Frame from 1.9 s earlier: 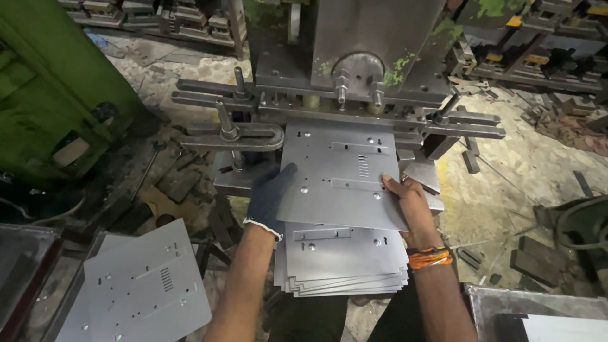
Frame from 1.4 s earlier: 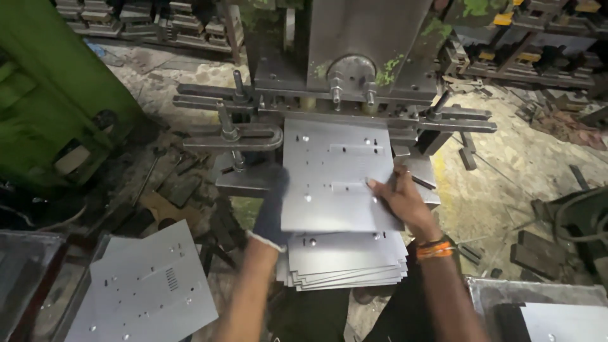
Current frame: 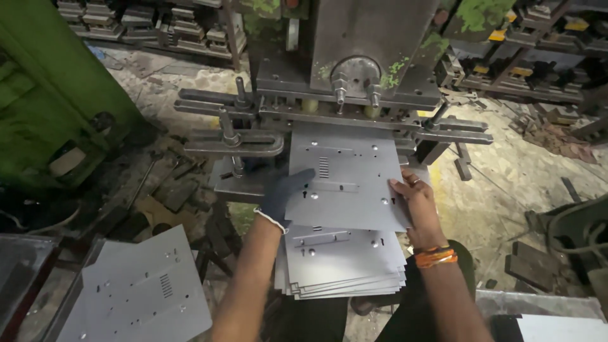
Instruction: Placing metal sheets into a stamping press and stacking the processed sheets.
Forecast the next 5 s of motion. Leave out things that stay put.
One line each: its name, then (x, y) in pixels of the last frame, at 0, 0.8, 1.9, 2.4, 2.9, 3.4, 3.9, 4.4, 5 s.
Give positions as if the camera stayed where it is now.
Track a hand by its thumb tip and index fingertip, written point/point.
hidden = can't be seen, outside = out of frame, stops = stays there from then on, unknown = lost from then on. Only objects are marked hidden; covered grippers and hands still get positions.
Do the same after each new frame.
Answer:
perforated silver metal sheet: (346, 177) (338, 179) (346, 241) stops
perforated silver metal sheet: (148, 293) (148, 293) (136, 308) (177, 275) (343, 204) (346, 173) (347, 177) (346, 214) (356, 225)
left hand: (310, 173)/(313, 166) (300, 166)/(302, 161) (109, 334)/outside (126, 312)/(133, 301) (301, 211)/(304, 198) (302, 163)/(306, 164) (300, 165)/(304, 166) (293, 195)/(311, 181) (334, 235)/(340, 211)
right hand: (393, 182)/(392, 169) (383, 180)/(383, 169) (198, 316)/(199, 291) (235, 304)/(232, 299) (389, 206)/(386, 194) (391, 169)/(388, 173) (390, 170)/(388, 170) (373, 191)/(371, 172) (362, 217)/(377, 178)

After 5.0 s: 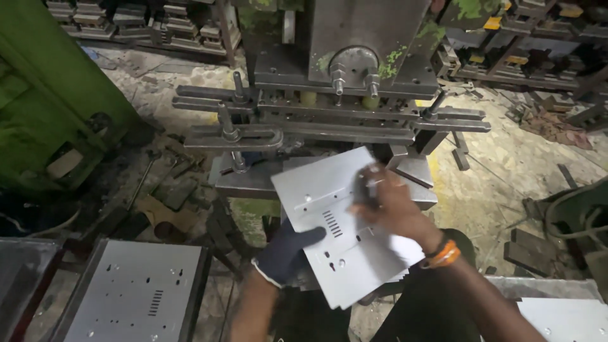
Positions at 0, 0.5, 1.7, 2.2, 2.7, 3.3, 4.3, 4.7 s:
perforated silver metal sheet: (348, 220) (349, 171) (345, 178) (343, 209) stops
left hand: (322, 232)/(329, 207) (311, 159)/(313, 158) (301, 169)/(305, 165) (222, 207)/(222, 209) (80, 305)/(54, 321) (139, 301)/(88, 319) (127, 306)/(72, 327) (108, 310)/(68, 333)
right hand: (352, 212)/(366, 173) (392, 171)/(387, 165) (385, 176)/(383, 166) (297, 221)/(294, 205) (212, 308)/(220, 306) (201, 318)/(204, 322) (200, 322)/(200, 323) (198, 323)/(197, 321)

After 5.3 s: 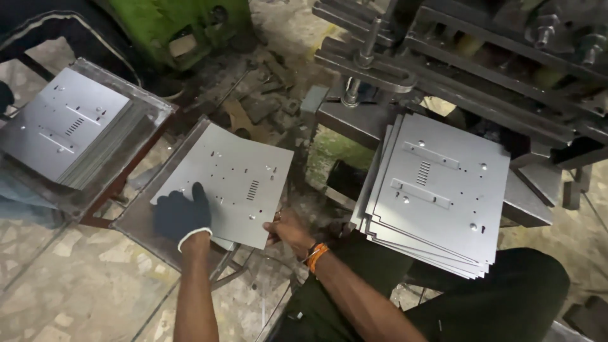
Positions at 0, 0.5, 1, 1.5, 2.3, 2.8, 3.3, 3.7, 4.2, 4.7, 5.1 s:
perforated silver metal sheet: (235, 186) (230, 185) (237, 183) (423, 189) (476, 138) (480, 138) (488, 142) (467, 219) (496, 184) (492, 136) (486, 136)
left hand: (198, 185)/(179, 197) (162, 175)/(157, 199) (181, 194)/(180, 194) (367, 192)/(371, 185) (424, 115)/(424, 122) (421, 113)/(421, 118) (435, 121)/(440, 117) (443, 178)/(463, 175) (459, 167)/(463, 157) (444, 103)/(445, 92) (439, 101)/(440, 99)
right hand: (264, 224)/(261, 225) (265, 218)/(267, 221) (271, 224)/(280, 224) (476, 212)/(475, 199) (531, 157)/(524, 159) (535, 157)/(525, 155) (524, 157)/(545, 155) (463, 178)/(478, 122) (540, 186)/(537, 184) (542, 158)/(534, 155) (532, 156)/(526, 153)

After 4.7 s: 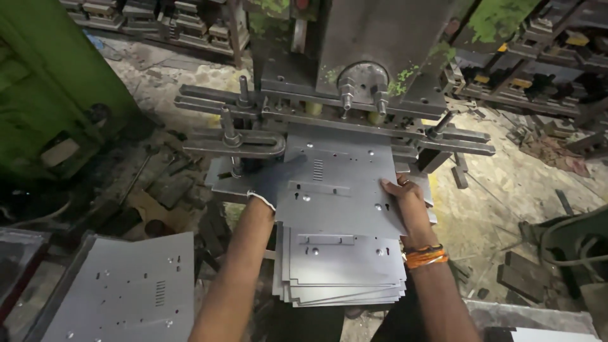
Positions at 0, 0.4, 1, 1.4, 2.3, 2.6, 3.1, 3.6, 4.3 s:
perforated silver metal sheet: (340, 179) (336, 179) (323, 246) stops
perforated silver metal sheet: (136, 294) (136, 294) (136, 294) (123, 309) (113, 312) (130, 299) (321, 231) (338, 182) (337, 184)
left hand: (303, 159)/(303, 148) (300, 158)/(304, 154) (227, 195)/(224, 190) (75, 313)/(53, 315) (27, 339)/outside (71, 324)/outside (266, 246)/(275, 237) (290, 174)/(295, 175) (286, 177)/(290, 179)
right hand: (385, 182)/(382, 180) (380, 182)/(378, 179) (371, 204)/(380, 187) (185, 321)/(182, 304) (169, 337)/(171, 339) (178, 325)/(178, 314) (371, 242)/(370, 230) (384, 184)/(383, 184) (384, 184)/(381, 187)

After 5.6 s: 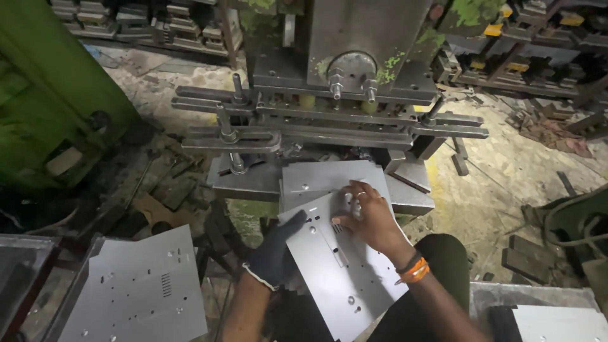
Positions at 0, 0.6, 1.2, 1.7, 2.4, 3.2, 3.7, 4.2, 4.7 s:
perforated silver metal sheet: (350, 261) (355, 192) (332, 163) (329, 163) (344, 227) stops
perforated silver metal sheet: (144, 290) (144, 290) (144, 290) (144, 290) (144, 290) (147, 290) (289, 233) (342, 170) (339, 170)
left hand: (292, 213)/(312, 209) (313, 244)/(309, 222) (294, 182)/(296, 176) (290, 177)/(293, 174) (246, 215)/(232, 205) (143, 320)/(123, 316) (244, 248)/(244, 228) (301, 163)/(305, 164) (297, 161)/(300, 162)
right hand: (335, 223)/(344, 189) (394, 213)/(404, 195) (383, 170)/(382, 162) (380, 170)/(376, 155) (382, 189)/(390, 171) (200, 313)/(193, 306) (340, 242)/(336, 234) (387, 170)/(381, 167) (384, 169)/(378, 164)

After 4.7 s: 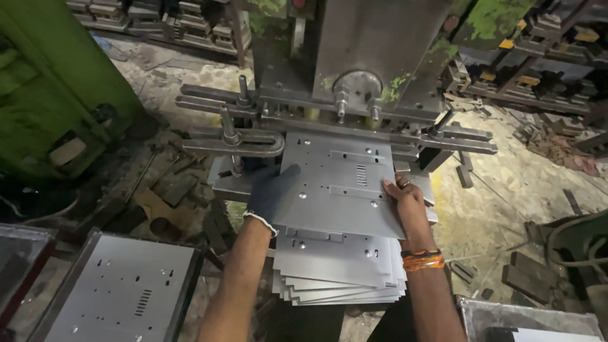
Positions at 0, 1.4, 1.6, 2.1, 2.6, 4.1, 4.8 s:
perforated silver metal sheet: (339, 181) (356, 188) (348, 178) (343, 178) (343, 180) (338, 213) (338, 213)
perforated silver metal sheet: (121, 298) (121, 298) (121, 298) (121, 298) (121, 298) (124, 303) (154, 298)
left hand: (296, 170)/(299, 170) (310, 188)/(320, 180) (304, 168)/(312, 167) (298, 162)/(300, 154) (298, 163)/(300, 161) (92, 305)/(56, 325) (95, 309)/(89, 338)
right hand: (386, 182)/(380, 176) (407, 188)/(398, 187) (397, 179)/(394, 186) (389, 176)/(384, 176) (389, 177)/(385, 180) (212, 318)/(213, 315) (199, 319)/(198, 316)

